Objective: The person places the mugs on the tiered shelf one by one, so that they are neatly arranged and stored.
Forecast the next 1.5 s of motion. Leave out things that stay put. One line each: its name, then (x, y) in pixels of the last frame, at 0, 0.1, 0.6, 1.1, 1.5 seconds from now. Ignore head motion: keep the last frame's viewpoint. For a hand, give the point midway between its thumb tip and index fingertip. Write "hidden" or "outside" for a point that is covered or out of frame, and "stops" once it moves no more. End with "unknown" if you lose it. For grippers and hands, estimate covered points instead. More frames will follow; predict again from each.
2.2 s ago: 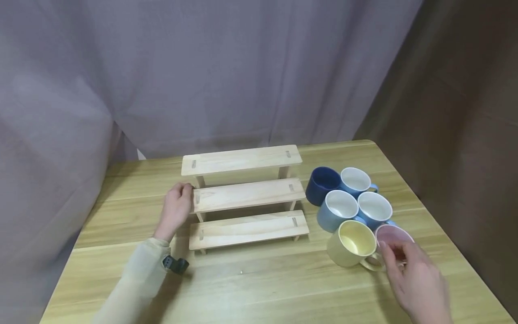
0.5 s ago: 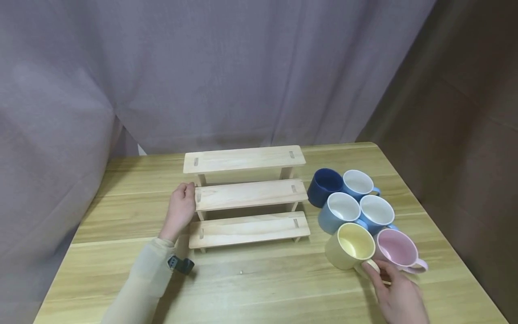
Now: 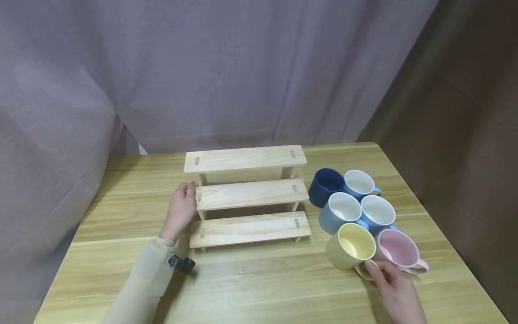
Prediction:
yellow mug: (351, 247) (351, 246) (351, 243) (359, 228) (351, 200)
right hand: (373, 264) (373, 263) (375, 260) (387, 245) (383, 218)

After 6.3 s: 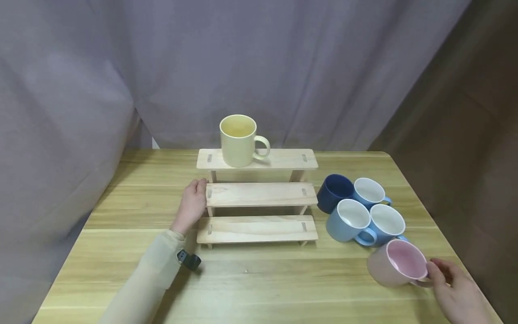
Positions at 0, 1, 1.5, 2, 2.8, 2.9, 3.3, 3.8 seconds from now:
pink mug: (397, 264) (397, 265) (396, 265) (393, 264) (384, 232) (379, 221) (353, 178) (320, 146)
right hand: (439, 258) (432, 272) (425, 279) (424, 277) (422, 245) (419, 234) (395, 187) (357, 153)

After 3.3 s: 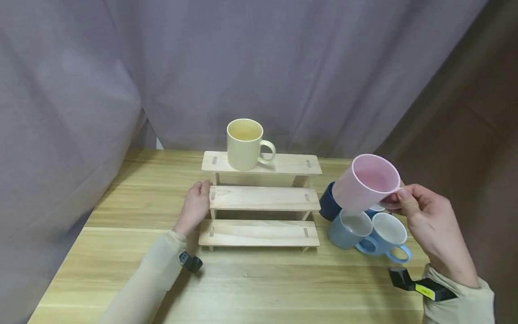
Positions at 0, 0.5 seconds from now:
pink mug: (366, 184) (331, 152)
right hand: (399, 195) (362, 160)

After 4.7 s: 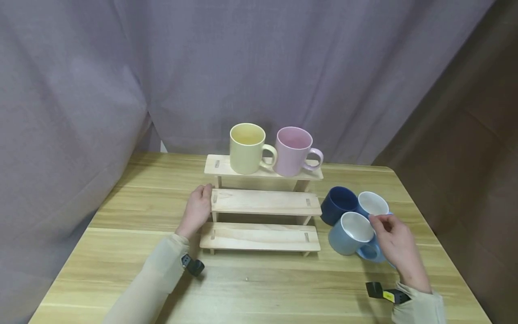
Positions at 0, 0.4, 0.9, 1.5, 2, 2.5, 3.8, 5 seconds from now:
light blue mug with white interior: (351, 233) (351, 233) (350, 236) (348, 236) (348, 236) (349, 236) (360, 232) (277, 195)
right hand: (380, 218) (379, 218) (379, 220) (376, 229) (373, 246) (368, 250) (386, 245) (304, 201)

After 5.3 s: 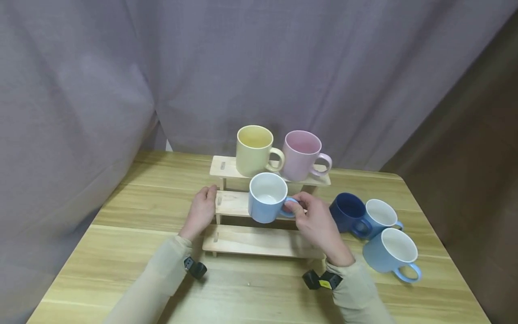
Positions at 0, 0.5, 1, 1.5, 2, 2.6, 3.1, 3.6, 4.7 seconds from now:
light blue mug with white interior: (267, 198) (262, 195) (255, 194) stops
right hand: (295, 204) (288, 200) (282, 199) (281, 199) (288, 203) (304, 203) (334, 202) (358, 207) (382, 218)

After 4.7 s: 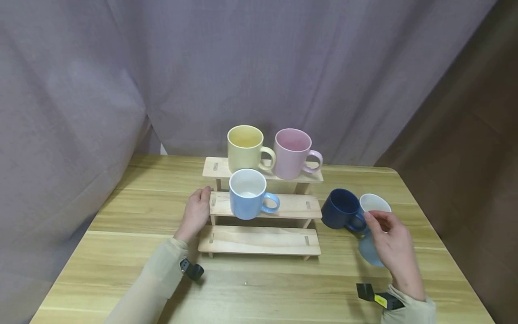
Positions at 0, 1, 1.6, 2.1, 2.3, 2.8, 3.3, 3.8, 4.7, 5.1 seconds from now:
right hand: (375, 212) (383, 214) (381, 217) (385, 218) (383, 219) (382, 220) (383, 220) (383, 221) (392, 223) (407, 226)

